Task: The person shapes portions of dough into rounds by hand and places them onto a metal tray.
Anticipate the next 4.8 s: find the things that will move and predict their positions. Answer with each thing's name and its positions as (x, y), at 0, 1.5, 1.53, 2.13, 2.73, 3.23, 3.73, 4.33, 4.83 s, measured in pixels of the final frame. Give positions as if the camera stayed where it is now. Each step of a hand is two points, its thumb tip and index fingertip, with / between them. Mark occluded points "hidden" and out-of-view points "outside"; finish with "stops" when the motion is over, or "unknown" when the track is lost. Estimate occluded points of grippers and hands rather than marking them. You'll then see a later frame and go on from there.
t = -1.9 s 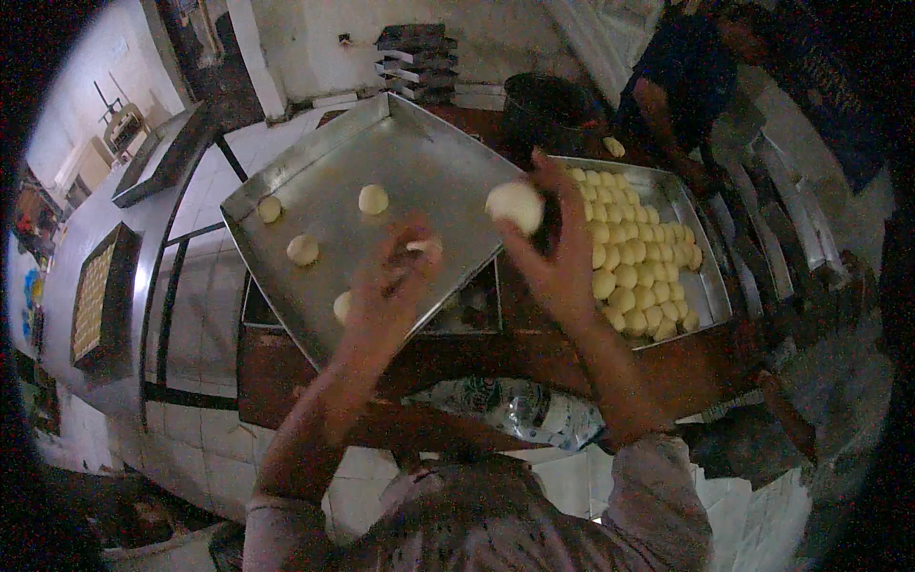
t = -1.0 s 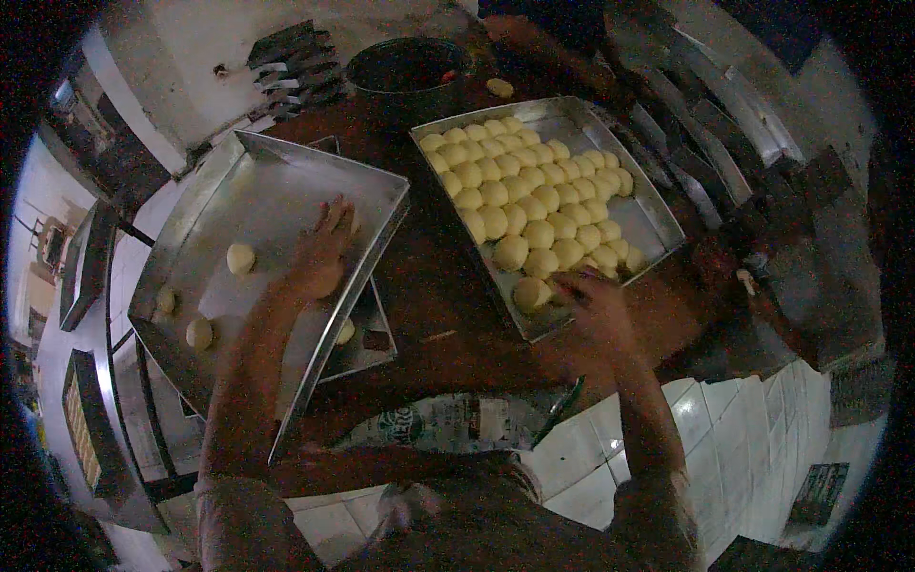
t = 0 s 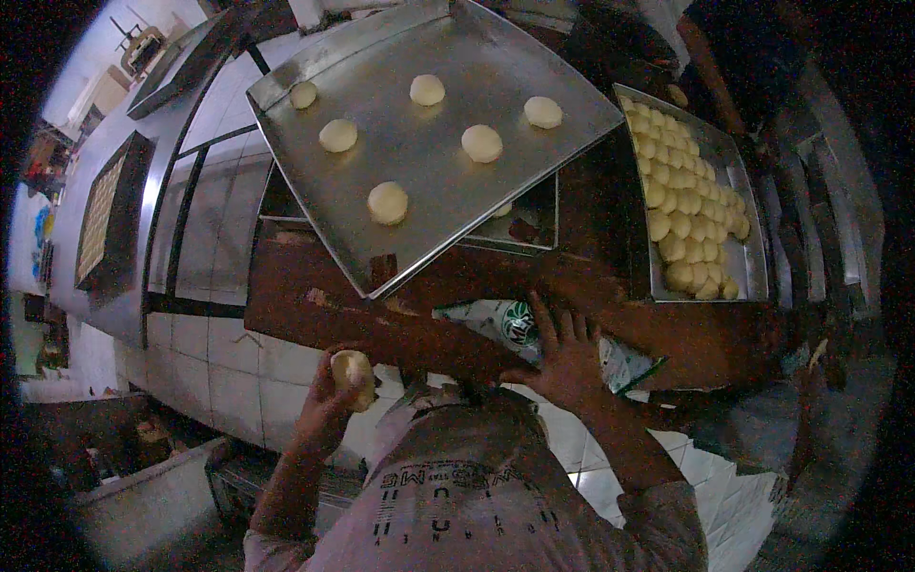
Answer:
round dough ball: (353, 379) (444, 306) (447, 307) (439, 331) (493, 308) (502, 313) (493, 320) (498, 322) (485, 303)
green and white piping bag: (543, 336) (554, 321) (554, 321) (609, 353) stops
left hand: (350, 366)/(359, 354) (436, 326)/(436, 312) (437, 329)/(438, 312) (420, 390)/(413, 312) (492, 321)/(493, 275) (503, 304)/(500, 297) (498, 315)/(482, 291) (498, 308)/(490, 285) (494, 277)/(494, 266)
right hand: (512, 362)/(542, 296) (504, 324)/(516, 292) (504, 324)/(516, 294) (464, 355)/(460, 290) (505, 331)/(508, 294) (519, 308)/(517, 296) (509, 315)/(507, 297) (514, 308)/(509, 295) (542, 265)/(532, 234)

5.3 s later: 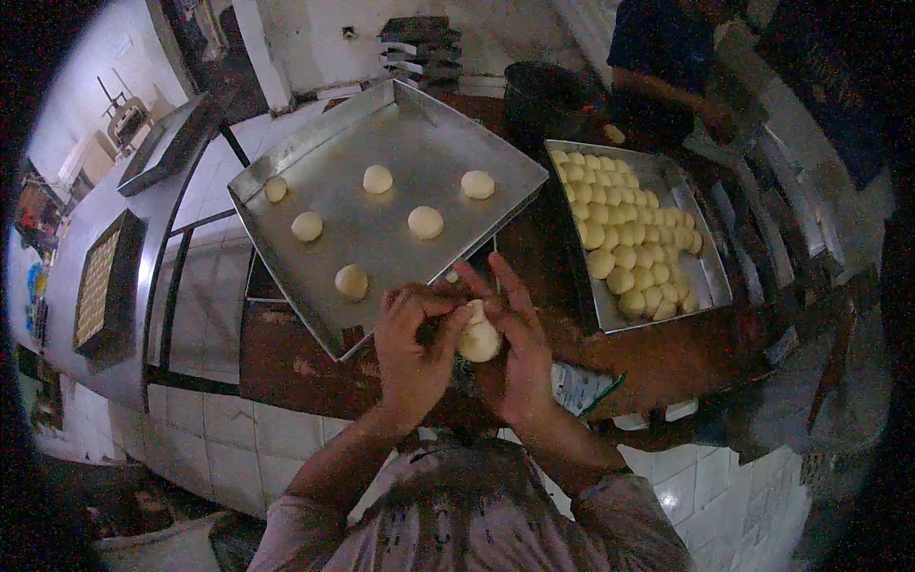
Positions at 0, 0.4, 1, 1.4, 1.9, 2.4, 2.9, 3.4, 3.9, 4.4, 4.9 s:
round dough ball: (478, 335) (490, 314) (490, 308) (491, 285) (491, 255) (452, 94) (427, 156) (428, 147) stops
round dough ball: hidden hidden hidden hidden hidden hidden hidden hidden (579, 250) (337, 423) (361, 420)
left hand: (467, 323)/(457, 298) (470, 327)/(462, 310) (472, 320)/(462, 301) (476, 302)/(466, 279) (476, 269)/(464, 253) (369, 137)/(370, 140) (415, 170)/(424, 136) (425, 147)/(438, 107) (431, 328)/(436, 271) (329, 418)/(337, 407) (361, 431)/(348, 396)
right hand: (502, 302)/(497, 257) (517, 295)/(525, 251) (508, 295)/(494, 254) (512, 272)/(491, 254) (508, 250)/(501, 217) (442, 117)/(463, 77) (571, 150)/(570, 124) (612, 289)/(612, 275) (591, 269)/(589, 237) (501, 412)/(515, 354) (516, 406)/(516, 366)

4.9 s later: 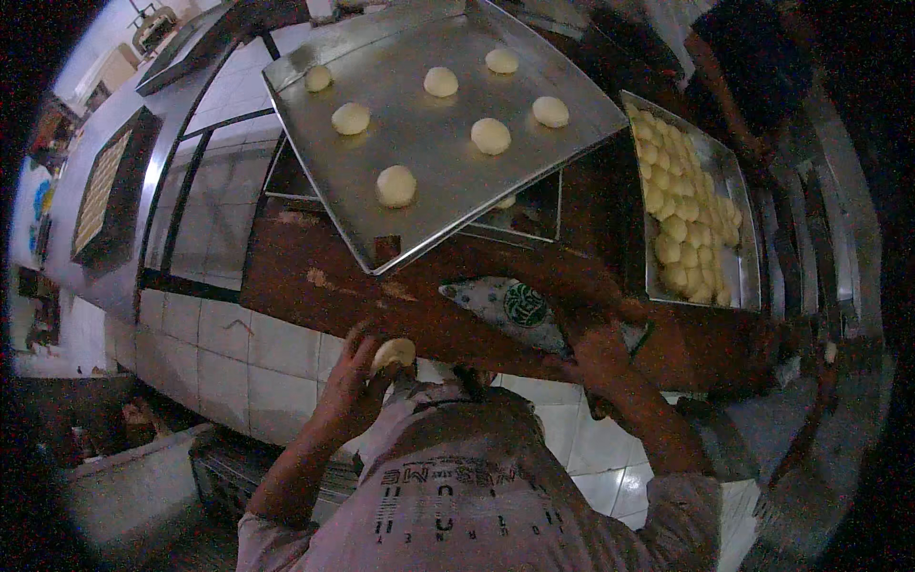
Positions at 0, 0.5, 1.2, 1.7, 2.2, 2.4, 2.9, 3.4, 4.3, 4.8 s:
round dough ball: (392, 357) (440, 359) (444, 294) (402, 316) (465, 302) (463, 314) (485, 311) (466, 308) (496, 309) (591, 276)
green and white piping bag: (539, 315) (539, 315) (554, 318) (547, 328) (597, 339) stops
left hand: (390, 369)/(381, 329) (433, 345)/(443, 337) (447, 321)/(433, 294) (399, 373)/(389, 305) (471, 315)/(466, 260) (468, 290)/(472, 266) (468, 282)/(479, 270) (460, 278)/(473, 279) (504, 266)/(512, 284) (588, 260)/(592, 231)
right hand: (553, 357)/(559, 314) (462, 361)/(466, 335) (511, 322)/(516, 285) (500, 337)/(501, 280) (487, 334)/(486, 305) (492, 333)/(490, 316) (505, 324)/(498, 294) (497, 323)/(485, 293) (524, 308)/(527, 295) (618, 234)/(584, 204)

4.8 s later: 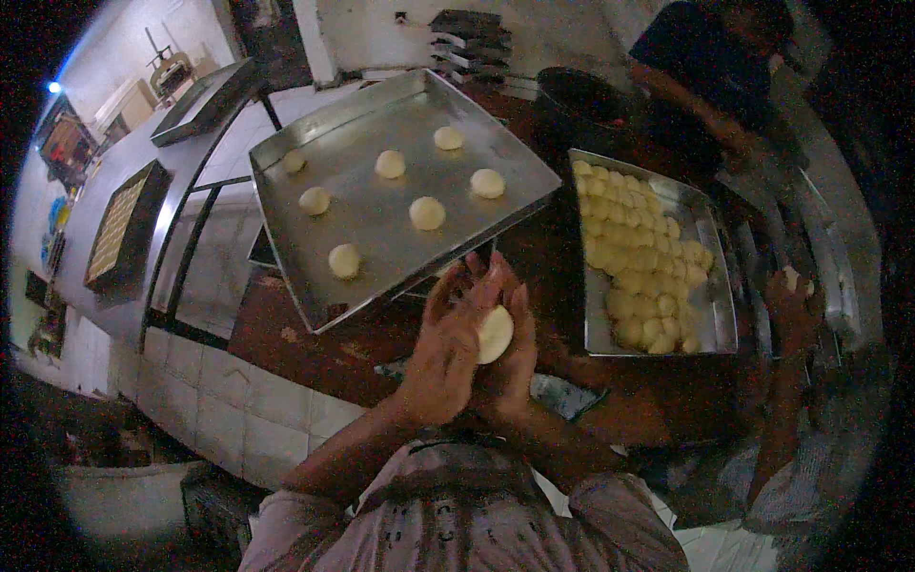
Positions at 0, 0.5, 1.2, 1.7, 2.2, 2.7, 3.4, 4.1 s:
round dough ball: (492, 333) (501, 289) (376, 196) (332, 100) (358, 133) (376, 141) (368, 118) (368, 118)
round dough ball: hidden hidden hidden hidden hidden hidden (642, 287) (366, 334)
left hand: (479, 318)/(491, 289) (481, 305)/(471, 284) (359, 212)/(354, 202) (294, 134)/(307, 137) (325, 150)/(341, 128) (370, 163)/(381, 131) (359, 192)/(372, 177) (385, 347)/(381, 304)
right hand: (526, 289)/(497, 262) (510, 276)/(524, 228) (392, 197)/(402, 176) (331, 118)/(353, 73) (399, 95)/(413, 63) (608, 343)/(613, 324) (644, 287)/(651, 277) (512, 357)/(520, 319)

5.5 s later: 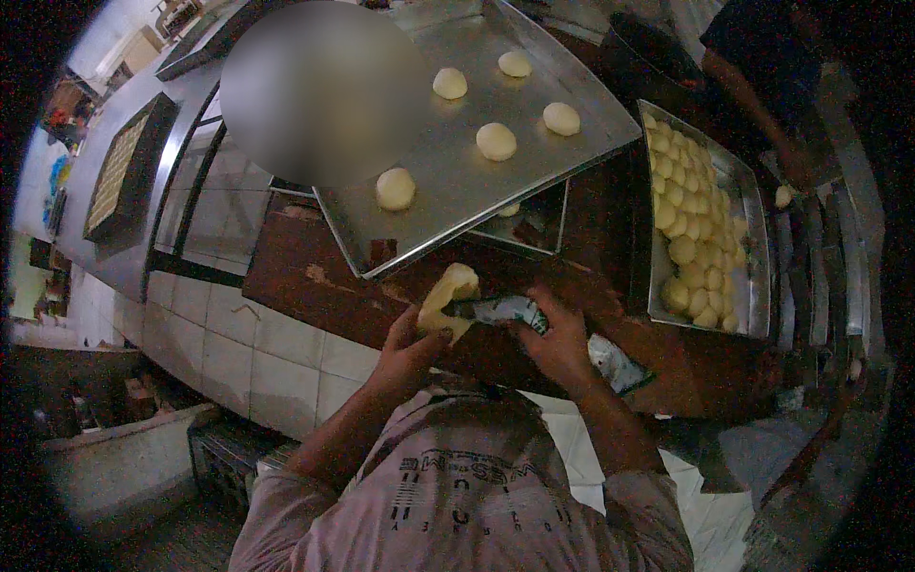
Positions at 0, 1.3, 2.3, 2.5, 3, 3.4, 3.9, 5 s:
round dough ball: (449, 302) (524, 322) (527, 339) (552, 301) (525, 222) (468, 175) (439, 128) outside
green and white piping bag: (550, 329) (529, 332) stops
left hand: (443, 331)/(439, 302) (547, 335)/(529, 301) (540, 319)/(528, 305) (554, 287)/(546, 271) (507, 234)/(500, 213) (452, 194)/(431, 173) (408, 146)/(399, 123) (389, 27)/(388, 26)
right hand: (512, 329)/(523, 295) (537, 323)/(542, 301) (553, 298)/(551, 255) (604, 265)/(569, 221) (553, 208)/(562, 159) (499, 171)/(484, 140) (463, 125)/(459, 110) (491, 12)/outside

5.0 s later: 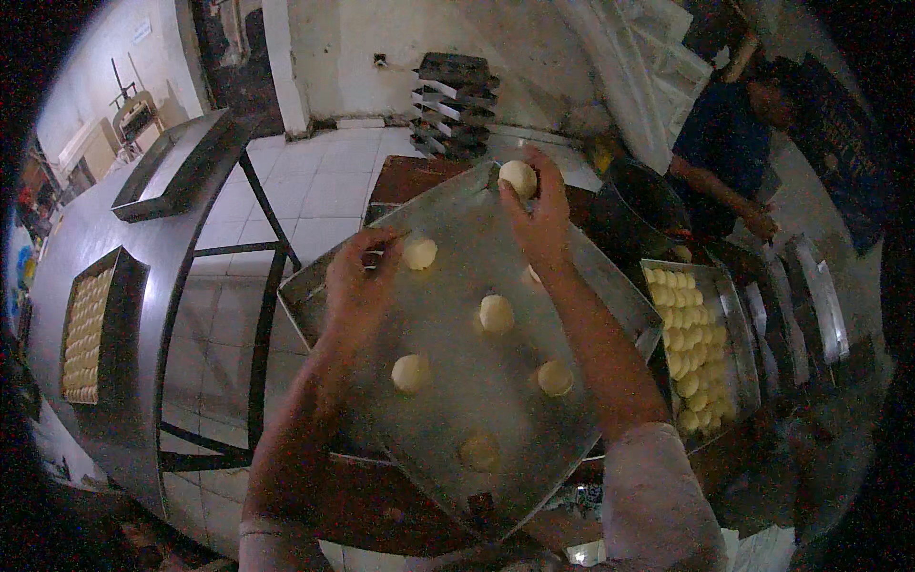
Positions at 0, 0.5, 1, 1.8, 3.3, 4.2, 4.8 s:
round dough ball: (419, 253) (423, 257) (411, 258) (584, 436) (531, 463) (437, 255) (439, 261)
round dough ball: (516, 180) (478, 215) (491, 214) stops
left hand: (406, 247)/(399, 237) (417, 253)/(415, 231) (413, 251)/(420, 236) (582, 434)/(587, 383) (510, 459)/(522, 428) (447, 275)/(439, 246) (434, 272)/(433, 226)
right hand: (505, 202)/(527, 162) (474, 235)/(479, 203) (476, 231)/(477, 190) (600, 444)/(616, 427) (561, 470)/(556, 460) (653, 380)/(661, 339) (684, 428)/(683, 408)

